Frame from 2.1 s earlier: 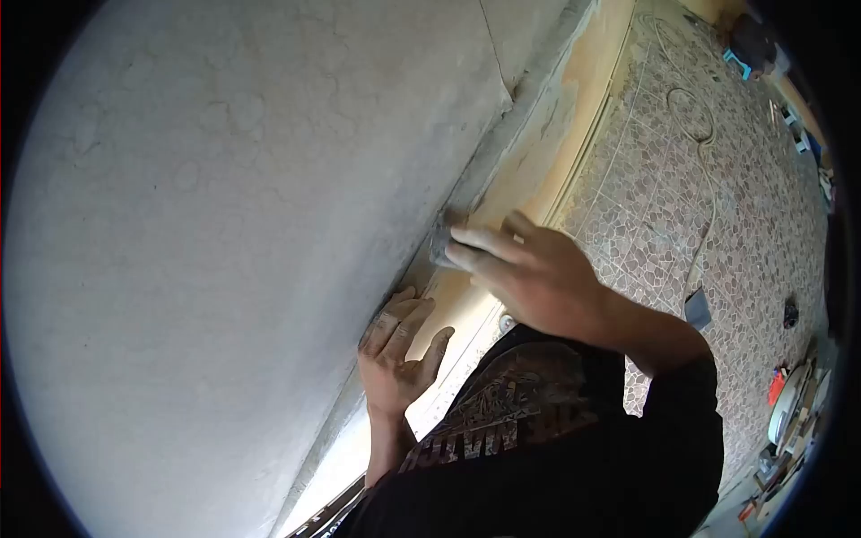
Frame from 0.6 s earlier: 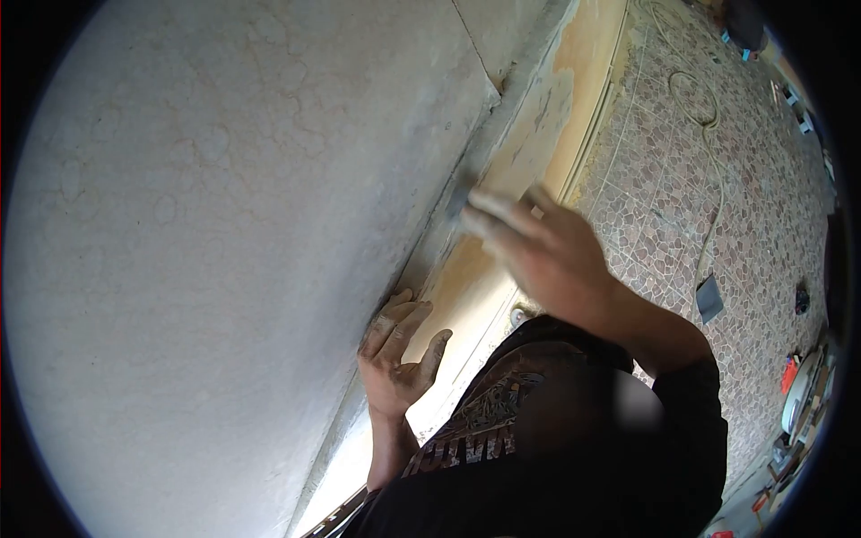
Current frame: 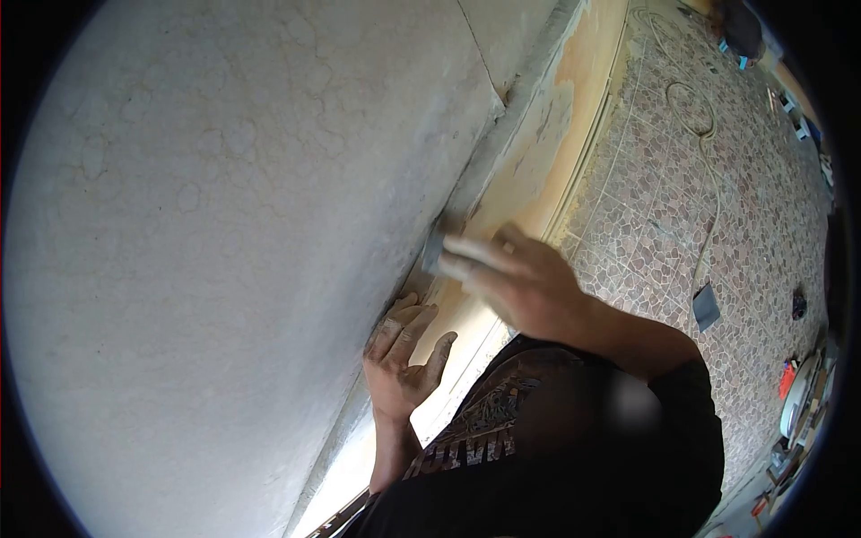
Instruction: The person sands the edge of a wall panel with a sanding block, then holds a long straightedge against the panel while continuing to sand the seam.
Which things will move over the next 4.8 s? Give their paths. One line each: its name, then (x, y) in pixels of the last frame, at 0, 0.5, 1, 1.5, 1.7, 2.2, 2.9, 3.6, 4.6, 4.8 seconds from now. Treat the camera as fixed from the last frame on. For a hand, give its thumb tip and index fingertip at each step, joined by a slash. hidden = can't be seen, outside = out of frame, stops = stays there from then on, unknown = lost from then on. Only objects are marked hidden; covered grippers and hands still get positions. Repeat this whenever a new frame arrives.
sanding block wrapped in dark grey sandpaper: (444, 254) (466, 232) (535, 133) (500, 194) (526, 134) (550, 83) (553, 89) (533, 97) (530, 100) (564, 41)
left hand: (452, 334)/(434, 312) (455, 336)/(439, 312) (455, 338)/(440, 314) (457, 298)/(448, 284) (484, 253)/(474, 237) (482, 243)/(473, 229) (563, 200)/(502, 116) (560, 203)/(516, 122) (555, 207)/(507, 128) (553, 209)/(507, 130)
right hand: (477, 277)/(448, 259) (478, 250)/(457, 229) (520, 156)/(520, 134) (496, 216)/(487, 199) (523, 159)/(520, 133) (572, 108)/(545, 78) (574, 120)/(550, 90) (572, 115)/(539, 99) (571, 125)/(538, 103) (586, 59)/(562, 36)

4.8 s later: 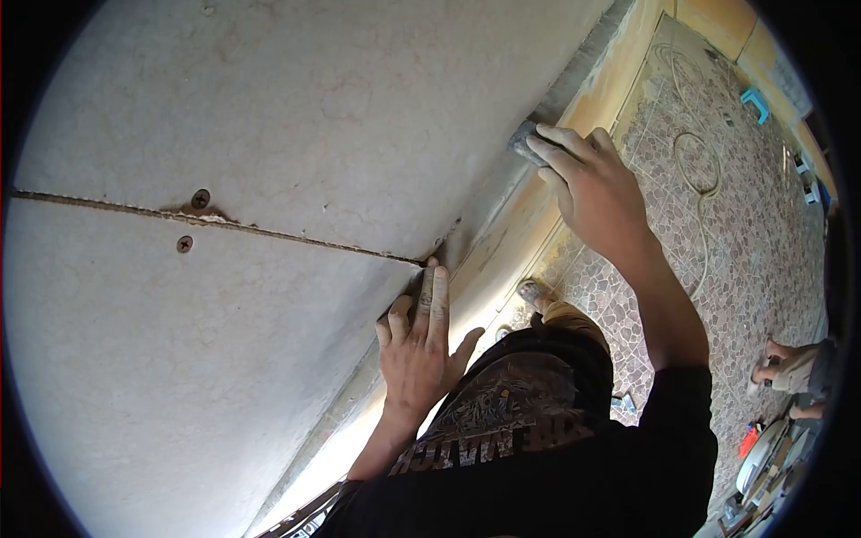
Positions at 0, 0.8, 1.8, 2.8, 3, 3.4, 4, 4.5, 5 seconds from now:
sanding block wrapped in dark grey sandpaper: (535, 145) (484, 205) (526, 150) (552, 120) (536, 143) (525, 155) (568, 98) (561, 110) (592, 75)
left hand: (478, 333)/(436, 266) (476, 328)/(431, 264) (468, 333)/(414, 270) (471, 331)/(445, 275) (470, 331)/(446, 275) (494, 308)/(473, 258) (541, 224)/(533, 174) (545, 216)/(531, 169) (545, 210)/(535, 164)
right hand: (557, 172)/(536, 138) (518, 237)/(490, 204) (538, 181)/(532, 148) (563, 151)/(548, 124) (556, 165)/(534, 139) (550, 183)/(531, 157) (579, 121)/(564, 99) (581, 125)/(563, 103) (598, 98)/(586, 73)

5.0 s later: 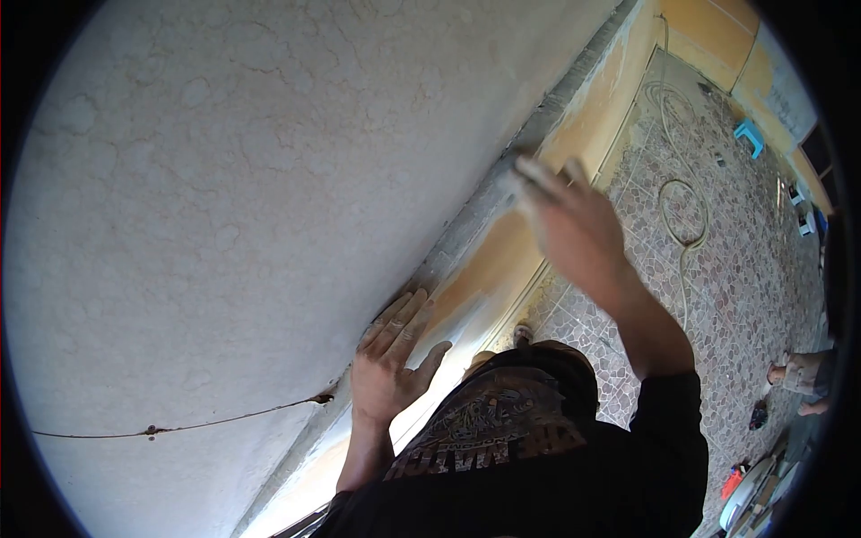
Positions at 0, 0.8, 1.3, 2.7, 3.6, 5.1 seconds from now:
sanding block wrapped in dark grey sandpaper: (525, 176) (438, 274) (497, 208) (453, 259) (470, 244) (485, 209)
left hand: (447, 344)/(434, 303) (437, 345)/(426, 312) (434, 349)/(424, 315) (436, 355)/(426, 322) (409, 400)/(393, 365) (407, 301)/(395, 298)
right hand: (528, 207)/(518, 174) (471, 309)/(443, 281) (513, 234)/(501, 208) (480, 285)/(457, 257) (481, 277)/(458, 245) (504, 230)/(479, 216)

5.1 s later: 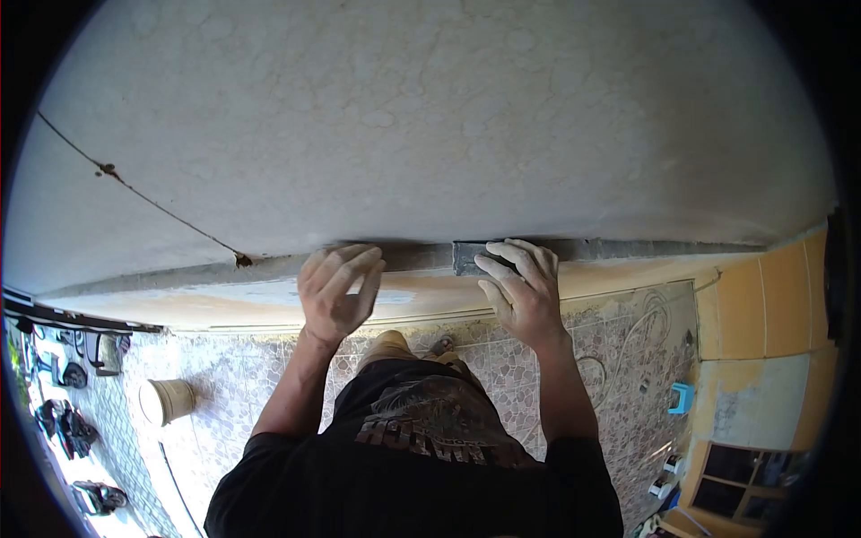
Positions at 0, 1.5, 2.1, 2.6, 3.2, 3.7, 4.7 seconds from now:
sanding block wrapped in dark grey sandpaper: (487, 260) (376, 264) (444, 255) (465, 254) (530, 250) (527, 251) (484, 257)
left hand: (379, 261)/(377, 252) (298, 250)/(296, 276) (302, 249)/(294, 279) (298, 248)/(295, 278) (349, 249)/(337, 283) (333, 243)/(330, 273) (332, 243)/(331, 272)
right hand: (483, 284)/(479, 260) (360, 283)/(370, 264) (423, 276)/(429, 263) (430, 278)/(448, 264) (489, 267)/(504, 253) (493, 267)/(506, 252) (442, 272)/(461, 254)

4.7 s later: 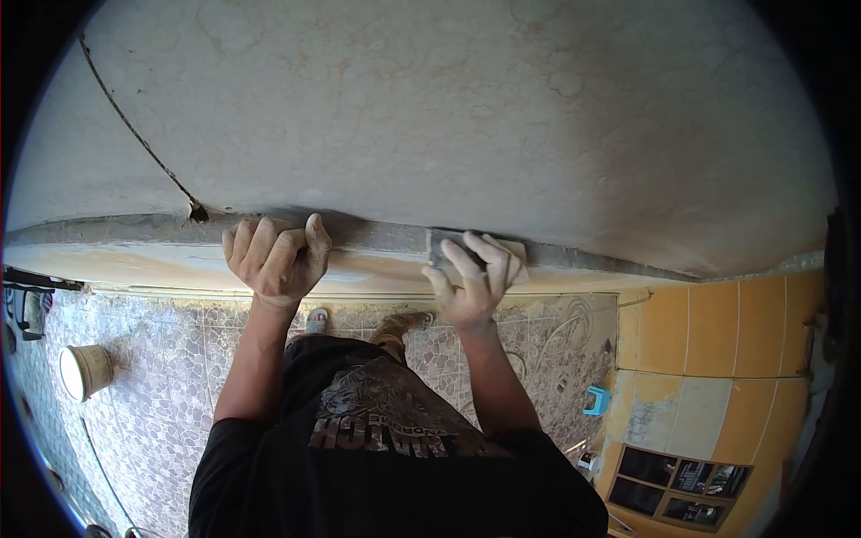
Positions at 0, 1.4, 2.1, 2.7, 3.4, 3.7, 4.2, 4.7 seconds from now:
sanding block wrapped in dark grey sandpaper: (471, 252) (446, 248) (492, 251) (463, 246) (429, 248) (469, 247) (487, 250) (499, 255)
right hand: (422, 261)/(446, 246) (381, 263)/(420, 233) (447, 262)/(472, 243) (416, 255)/(440, 240) (381, 261)/(406, 241) (422, 261)/(446, 241) (444, 257)/(467, 241) (459, 255)/(484, 244)

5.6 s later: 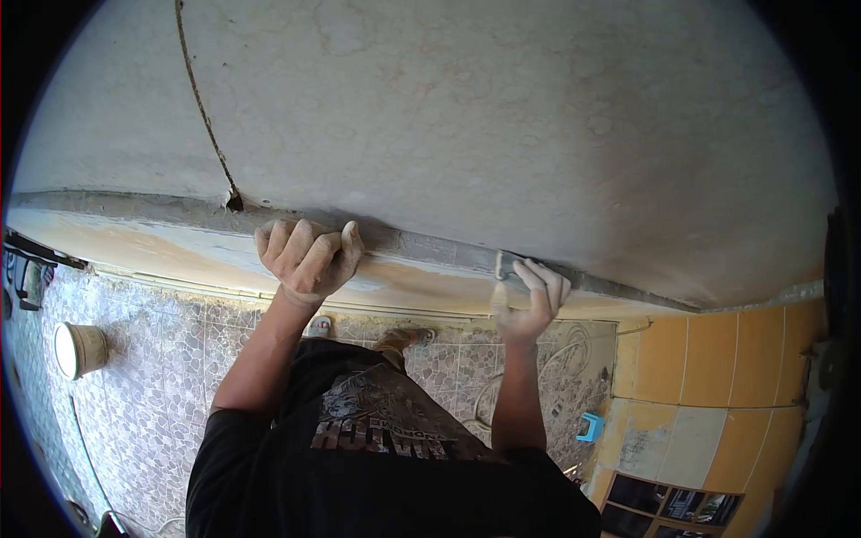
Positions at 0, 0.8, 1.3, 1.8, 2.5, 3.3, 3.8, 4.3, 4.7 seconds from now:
sanding block wrapped in dark grey sandpaper: (527, 272) (485, 266) (472, 261) (472, 258) (456, 297) (516, 267) (510, 261) (509, 285) (478, 263)
left hand: (348, 215)/(333, 247) (341, 215)/(332, 246) (340, 211)/(332, 245) (341, 211)/(333, 243) (441, 293)/(439, 265) (365, 235)/(362, 225) (324, 212)/(318, 218) stops
right hand: (491, 282)/(504, 268) (437, 278)/(461, 267) (418, 271)/(447, 253) (462, 272)/(461, 263) (473, 295)/(468, 267) (514, 274)/(520, 253) (506, 275)/(512, 252) (507, 297)/(509, 279) (484, 275)/(486, 251)

